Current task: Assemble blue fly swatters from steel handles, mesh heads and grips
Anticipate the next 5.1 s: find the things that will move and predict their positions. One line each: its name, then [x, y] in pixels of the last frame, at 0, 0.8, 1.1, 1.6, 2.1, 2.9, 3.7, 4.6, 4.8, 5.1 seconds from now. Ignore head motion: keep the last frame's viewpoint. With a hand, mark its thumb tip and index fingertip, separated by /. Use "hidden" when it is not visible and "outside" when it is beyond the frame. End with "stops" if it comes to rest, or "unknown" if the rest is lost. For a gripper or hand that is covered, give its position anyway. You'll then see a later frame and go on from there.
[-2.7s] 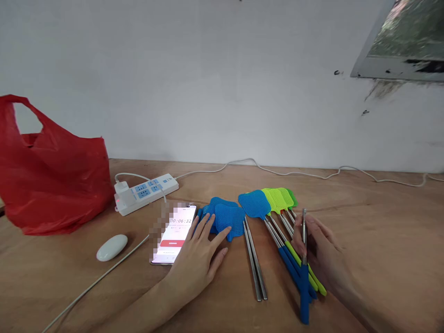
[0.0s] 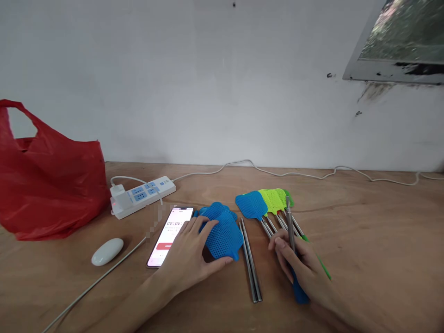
steel handle with blue grip: [293, 256] [281, 276] [281, 277] [281, 274] [281, 274] [282, 275] [284, 279] [285, 281] [287, 286] [285, 260]
blue mesh swatter head: [225, 239] [217, 226] [217, 226] [217, 220] [217, 222] [220, 225] [217, 232] [217, 235] [217, 231] [240, 191]
left hand: [229, 256]/[220, 224] [223, 239]/[213, 219] [223, 240]/[213, 217] [222, 240]/[212, 214] [211, 226]/[209, 207] [209, 227]/[208, 213] [214, 226]/[212, 232] [216, 229]/[214, 238] [215, 225]/[217, 216] [203, 217]/[203, 204]
right hand: [276, 238]/[269, 250] [261, 260]/[265, 287] [261, 261]/[260, 284] [262, 256]/[255, 271] [259, 260]/[256, 279] [256, 262]/[262, 285] [259, 267]/[263, 293] [258, 269]/[262, 294] [257, 268]/[256, 285] [270, 242]/[260, 235]

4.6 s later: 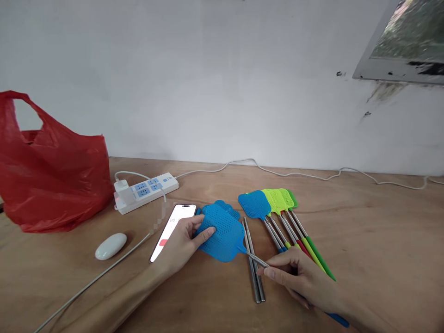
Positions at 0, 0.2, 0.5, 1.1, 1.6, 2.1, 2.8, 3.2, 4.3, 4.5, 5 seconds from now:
steel handle with blue grip: [290, 283] [292, 288] [289, 261] [282, 257] [276, 258] stops
blue mesh swatter head: [222, 234] [223, 229] [245, 190] [246, 201] [250, 205] [246, 207] stops
telescopic steel rod: [255, 259] [255, 259] [255, 259] [255, 259] [255, 259] [255, 259] [267, 272] [271, 275] [257, 258] [258, 257] [265, 254]
blue mesh swatter head: [226, 210] [226, 210] [226, 210] [226, 210] [223, 220] [224, 236] [224, 245] [224, 236] [220, 235] stops
left hand: [219, 228]/[217, 237] [219, 223]/[221, 215] [207, 215]/[206, 202] [221, 244]/[228, 241] [221, 245]/[225, 232] [222, 242]/[226, 237] [221, 244]/[226, 233] [225, 249]/[225, 225] [235, 259]/[234, 261] [234, 257]/[230, 261] [233, 250]/[229, 260]
right hand: [262, 270]/[265, 295] [261, 269]/[259, 285] [275, 242]/[263, 235] [274, 247]/[263, 245] [271, 250]/[262, 246] [269, 248]/[262, 247] [262, 266]/[264, 274] [269, 270]/[262, 266] [265, 260]/[256, 263] [264, 259]/[257, 256] [275, 250]/[267, 251]

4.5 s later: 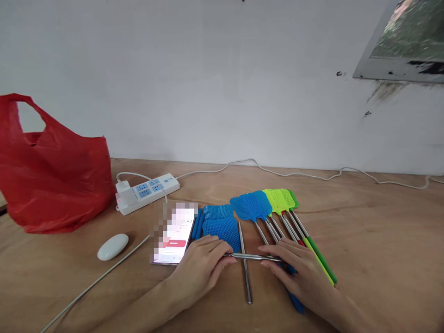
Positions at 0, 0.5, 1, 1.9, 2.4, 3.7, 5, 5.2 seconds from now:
telescopic steel rod: [259, 257] [266, 254] [275, 243] [292, 249] [305, 252] [306, 241] [296, 238] [290, 232]
left hand: [235, 257]/[232, 261] [234, 251]/[230, 261] [231, 248]/[228, 261] [237, 260]/[235, 277] [238, 261]/[233, 280] [234, 256]/[236, 267] [233, 258]/[228, 276] [232, 254]/[228, 271]
right hand: [266, 260]/[258, 257] [276, 251]/[268, 251] [299, 232]/[293, 238] [291, 240]/[278, 249] [281, 250]/[274, 257] [291, 242]/[287, 243] [284, 235]/[275, 236] [324, 220]/[306, 224]

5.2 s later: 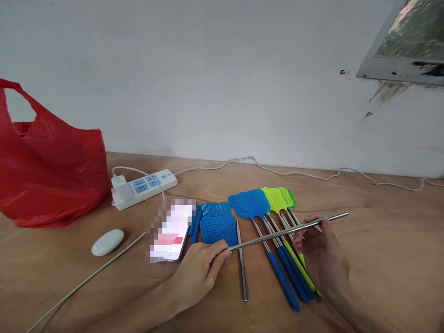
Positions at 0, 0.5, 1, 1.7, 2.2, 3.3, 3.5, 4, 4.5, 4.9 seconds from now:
telescopic steel rod: [288, 231] [269, 248] [264, 243] [265, 244] [264, 243] [274, 224] [284, 225] [276, 230] [266, 246] [266, 244]
blue mesh swatter head: [219, 232] [219, 232] [219, 232] [219, 232] [219, 232] [220, 234] [220, 233] [216, 235] [214, 222] [213, 219]
left hand: [228, 251]/[224, 269] [229, 257]/[224, 275] [229, 255]/[227, 273] [231, 255]/[225, 274] [226, 253]/[223, 272] [222, 239]/[222, 225] [226, 252]/[218, 218] [218, 235]/[217, 210] [208, 210]/[204, 207] [206, 209]/[201, 206]
right hand: [322, 220]/[304, 223] [270, 247]/[261, 246] [296, 229]/[284, 234] [283, 233]/[276, 239] [286, 229]/[278, 236] [279, 234]/[269, 226] [279, 241]/[277, 242] [278, 229]/[270, 248] [265, 248]/[267, 264] [265, 247]/[275, 268]

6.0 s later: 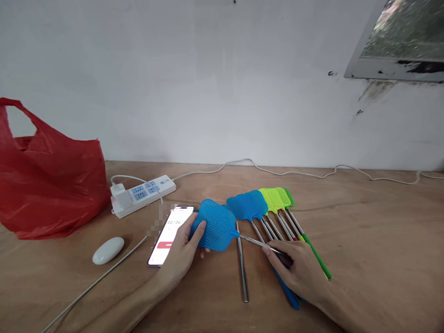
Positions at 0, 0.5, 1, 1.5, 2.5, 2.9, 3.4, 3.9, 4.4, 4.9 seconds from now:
telescopic steel rod: [268, 247] [268, 246] [279, 229] [273, 232] [280, 237] [279, 231] [278, 232] [269, 241] [262, 237] [263, 239]
blue mesh swatter head: [216, 226] [214, 224] [259, 172] [235, 185] [264, 174] [338, 207] [338, 203] [319, 212] [312, 207] [313, 206]
blue handle grip: hidden hidden hidden [196, 220] [230, 251] [233, 259] [230, 258] [235, 258] stops
left hand: [211, 220]/[206, 231] [211, 218]/[208, 226] [210, 233]/[209, 239] [199, 233]/[197, 234] [227, 257]/[229, 258] [227, 268]/[231, 267] [226, 263]/[230, 264] [232, 265]/[235, 264] [230, 259]/[230, 262] [232, 261]/[230, 265]
right hand: [263, 248]/[262, 258] [262, 249]/[262, 258] [275, 230]/[279, 242] [273, 230]/[269, 247] [276, 228]/[271, 240] [279, 227]/[273, 230] [278, 230]/[272, 232] [271, 233]/[261, 238] [277, 228]/[268, 231] [276, 230]/[266, 231]

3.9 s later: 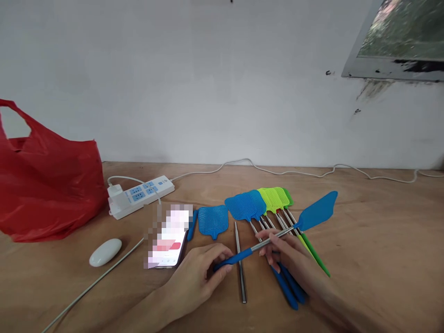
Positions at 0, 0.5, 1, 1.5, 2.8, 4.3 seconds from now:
telescopic steel rod: [267, 241] [261, 237] [261, 240] [264, 242] [260, 250] [261, 250]
blue mesh swatter head: [317, 212] [310, 207] [311, 206] [311, 199] [239, 205] [239, 208]
blue handle grip: [233, 259] [231, 254] [232, 257] [244, 262] [277, 292] [282, 294]
telescopic steel rod: [239, 262] [239, 262] [239, 262] [239, 262] [239, 262] [262, 275]
blue mesh swatter head: [213, 220] [213, 220] [213, 220] [213, 220] [213, 220] [217, 234]
left hand: [231, 265]/[233, 265] [229, 260]/[228, 263] [231, 262]/[229, 266] [235, 265]/[233, 273] [223, 254]/[221, 267] [217, 251]/[223, 239]
right hand: [270, 233]/[259, 239] [276, 228]/[267, 231] [274, 230]/[264, 231] [281, 225]/[269, 230] [260, 256]/[249, 253] [264, 276]/[256, 273]

